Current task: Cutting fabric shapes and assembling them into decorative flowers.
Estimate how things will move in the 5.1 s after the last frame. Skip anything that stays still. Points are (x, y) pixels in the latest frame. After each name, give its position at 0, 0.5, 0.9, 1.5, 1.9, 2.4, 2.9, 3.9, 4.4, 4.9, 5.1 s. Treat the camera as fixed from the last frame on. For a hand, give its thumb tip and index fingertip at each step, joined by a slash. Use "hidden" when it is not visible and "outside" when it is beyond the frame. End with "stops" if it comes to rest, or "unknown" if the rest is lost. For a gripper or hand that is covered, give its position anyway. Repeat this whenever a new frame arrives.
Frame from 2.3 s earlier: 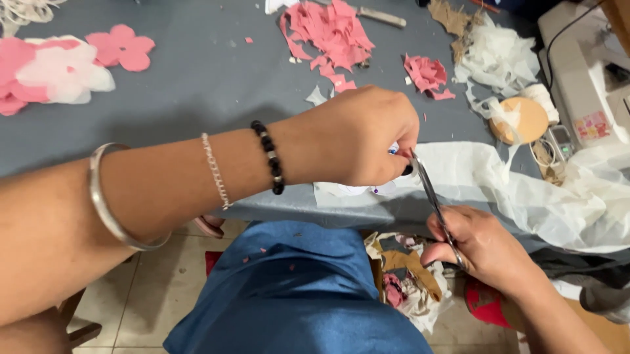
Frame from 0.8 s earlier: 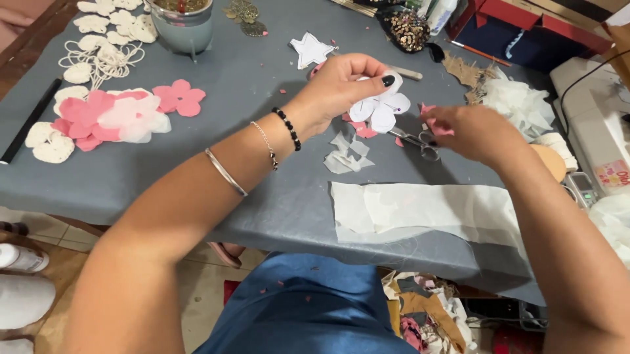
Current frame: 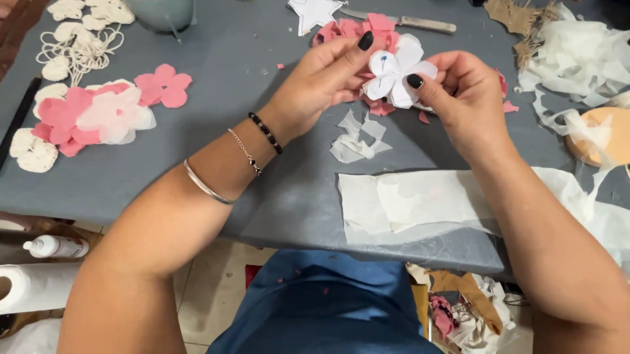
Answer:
white paper flower template: (399, 75) (413, 62) (421, 58) (393, 73) (388, 90) (368, 87) (356, 85) (368, 116) (375, 102) (362, 103) (361, 104)
sheer white fabric flower: (407, 57) (423, 44) (431, 37) (393, 73) (388, 90) (368, 87) (356, 85) (368, 116) (375, 102) (362, 103) (361, 104)
blue-headed pin: (383, 63) (398, 51) (405, 43) hidden hidden hidden hidden hidden hidden hidden hidden
left hand: (370, 49)/(376, 65) (359, 92)/(377, 72) (361, 75)/(363, 65) (385, 79)/(397, 73) (384, 87)/(387, 81) (383, 80)/(379, 88) (363, 65)/(368, 59) (375, 94)/(385, 86) (388, 107)/(389, 70) (383, 94)/(387, 87) (386, 99)/(357, 101)
right hand: (412, 79)/(421, 74) (431, 64)/(440, 59) (438, 59)/(446, 55) (369, 124)/(381, 107) (404, 84)/(451, 27) (438, 65)/(451, 41) (456, 125)/(451, 106) (395, 107)/(392, 103) (401, 91)/(400, 90) (401, 89)/(392, 93) (399, 91)/(390, 97)

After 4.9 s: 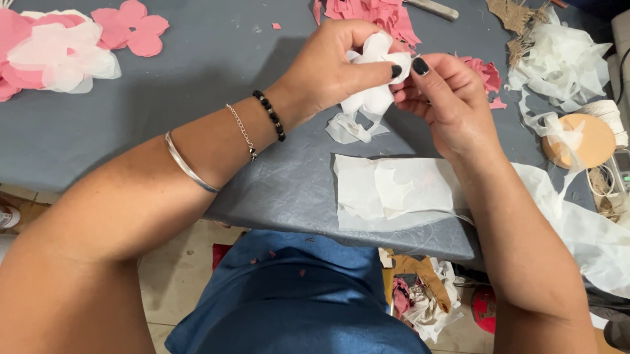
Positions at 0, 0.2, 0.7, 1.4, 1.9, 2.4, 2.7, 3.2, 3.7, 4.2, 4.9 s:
metal scissors: (428, 93) (428, 93) (428, 93) (441, 79) (437, 81) (407, 71) (408, 70) (407, 72) (405, 70) (407, 73) (414, 61)
white paper flower template: (375, 77) (373, 78) (369, 78) (360, 70) (354, 45) (353, 60) (351, 59) (350, 61) (350, 64) (345, 67) (355, 69)
sheer white fabric flower: (375, 77) (373, 78) (369, 78) (360, 70) (354, 45) (353, 60) (351, 59) (350, 61) (350, 64) (345, 67) (355, 69)
left hand: (403, 68)/(406, 61) (402, 75)/(373, 73) (396, 82)/(392, 72) (391, 68)/(353, 71) (387, 35)/(363, 46) (382, 55)/(354, 54) (378, 55)/(351, 54) (376, 60)/(345, 52) (377, 62)/(347, 56) (363, 67)/(327, 51) (387, 55)/(372, 64)
right hand: (417, 66)/(406, 70) (415, 68)/(403, 75) (474, 101)/(463, 91) (479, 113)/(466, 83) (410, 135)/(434, 107) (392, 131)/(426, 111) (395, 128)/(430, 109) (395, 134)/(428, 111) (395, 135)/(431, 107) (405, 130)/(448, 106) (426, 124)/(430, 73)

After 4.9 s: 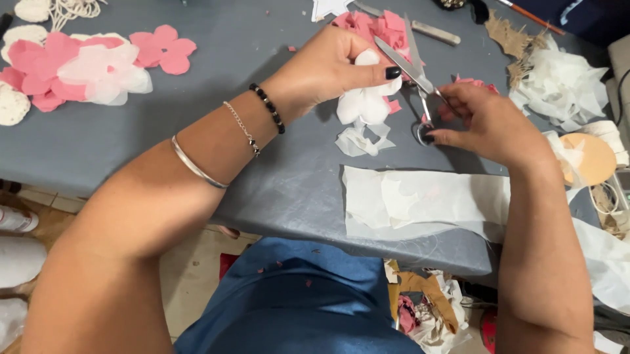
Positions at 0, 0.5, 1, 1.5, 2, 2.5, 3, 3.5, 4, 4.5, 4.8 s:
metal scissors: (421, 83) (475, 89) stops
white paper flower template: (367, 88) (386, 118) (411, 103) (409, 91) (408, 94) (405, 95) (407, 93) (410, 104) (407, 120) (408, 109) (409, 102)
sheer white fabric flower: (367, 88) (386, 118) (411, 103) (409, 91) (408, 94) (405, 95) (407, 93) (410, 104) (407, 120) (408, 109) (409, 102)
purple-headed pin: hidden hidden (419, 92) (410, 73) (409, 81) (406, 80) (407, 76) (411, 91) (433, 107) (450, 120) hidden
left hand: (397, 77)/(383, 84) (401, 79)/(369, 98) (414, 23)/(439, 84) (408, 92)/(415, 89) (402, 93)/(412, 96) (405, 94)/(412, 91) (405, 92)/(409, 90) (400, 104)/(407, 111) (407, 116)/(403, 123) (406, 104)/(400, 114) (408, 101)/(411, 101)
right hand: (433, 141)/(437, 94) (399, 113)/(401, 103) (431, 101)/(426, 99) (426, 93)/(417, 94) (413, 106)/(418, 105) (419, 101)/(415, 99) (449, 82)/(443, 74) (445, 100)/(434, 94) (418, 101)/(427, 102) (465, 114)/(466, 115) (461, 111)/(459, 110)

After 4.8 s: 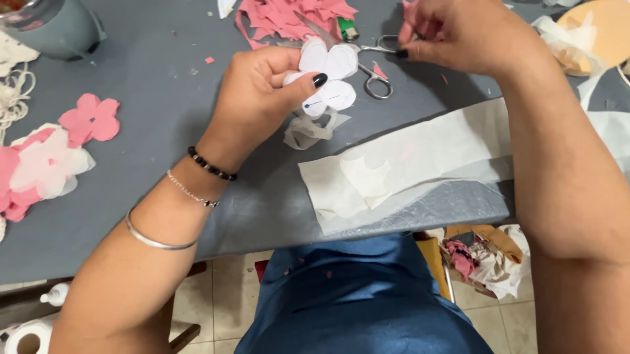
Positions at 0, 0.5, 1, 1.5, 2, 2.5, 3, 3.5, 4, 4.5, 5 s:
white paper flower template: (324, 77) (310, 60) (313, 56) (312, 58) (324, 68) (341, 67) outside (417, 15) (424, 4) stops
sheer white fabric flower: (324, 77) (316, 58) (319, 55) (313, 59) (325, 66) (317, 58) (315, 65) (317, 69) (329, 77) (327, 63) (324, 64)
left hand: (319, 77)/(329, 72) (313, 68)/(320, 71) (313, 67)/(321, 65) (308, 59)/(311, 58) (321, 71)/(325, 68) (323, 77)/(329, 61) (311, 68)/(316, 59) (312, 77)/(323, 68) (320, 83)/(330, 62) (313, 66)/(322, 49) (306, 66)/(295, 53)
right hand: (412, 46)/(410, 46) (309, 109)/(321, 88) (306, 87)/(309, 93) (418, 47)/(414, 45) (372, 50)/(372, 32) (352, 53)/(358, 74) outside/(449, 2) outside (344, 69)/(342, 31) (344, 65)/(346, 33) (343, 64)/(347, 35)

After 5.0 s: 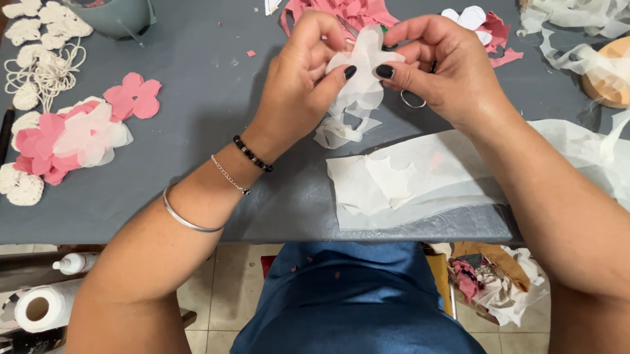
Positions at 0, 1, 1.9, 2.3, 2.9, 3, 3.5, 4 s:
sheer white fabric flower: (364, 67) (364, 68) (273, 89) (78, 133) (406, 37) (390, 40) (393, 38) (387, 54)
left hand: (348, 67)/(340, 52) (352, 73)/(369, 65) (242, 102)/(259, 92) (71, 147)/(90, 123) (388, 47)/(412, 29) (374, 51)/(397, 33) (359, 52)/(384, 32) (364, 61)/(384, 35)
right hand: (382, 69)/(388, 41) (385, 64)/(392, 37) (398, 43)/(405, 18) (381, 62)/(392, 36) (407, 50)/(406, 10) (399, 51)/(401, 23) (405, 33)/(415, 40) (388, 44)/(414, 55)

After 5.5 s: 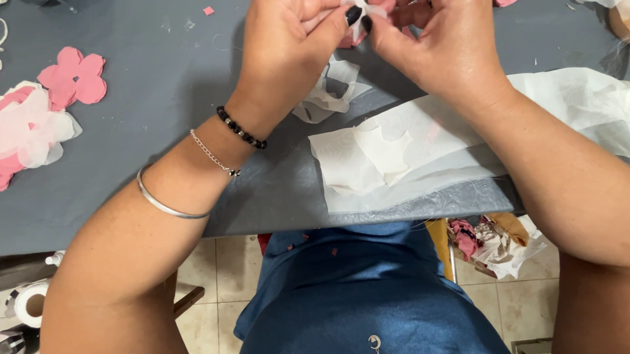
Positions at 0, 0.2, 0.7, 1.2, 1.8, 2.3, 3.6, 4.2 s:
sheer white fabric flower: (358, 15) (360, 18) (361, 14) (353, 6) outside (371, 4) (364, 2) (357, 0)
left hand: (346, 12)/(371, 12) (340, 16)/(348, 25) (336, 20)/(345, 20) outside/(340, 11) outside outside outside (370, 1)/outside
right hand: (374, 15)/(373, 9) (381, 16)/(383, 14) (383, 24)/(379, 20) outside outside outside (376, 0)/outside outside

